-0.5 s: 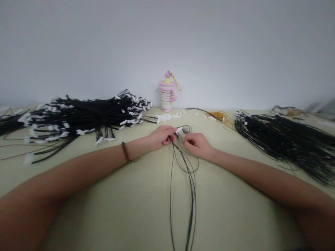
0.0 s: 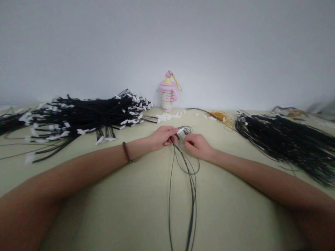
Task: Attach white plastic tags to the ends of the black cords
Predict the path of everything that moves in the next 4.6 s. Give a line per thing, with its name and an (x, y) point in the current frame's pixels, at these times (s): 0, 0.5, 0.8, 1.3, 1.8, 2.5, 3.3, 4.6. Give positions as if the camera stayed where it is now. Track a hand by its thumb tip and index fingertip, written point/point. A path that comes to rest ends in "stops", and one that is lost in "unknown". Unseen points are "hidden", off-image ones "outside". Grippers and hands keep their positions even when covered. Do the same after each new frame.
left hand: (179, 131)/(178, 136) (180, 131)/(178, 136) (180, 131)/(178, 137) (181, 132)/(179, 138) (181, 132)/(179, 138) (182, 133)/(180, 138) (182, 133)/(180, 139) (184, 136)/(181, 142)
right hand: (185, 143)/(188, 148) (185, 143)/(187, 148) (184, 144)/(187, 149) (185, 144)/(188, 149) (185, 145)/(188, 150) (184, 146)/(188, 151) (184, 147)/(189, 151) (183, 149)/(187, 152)

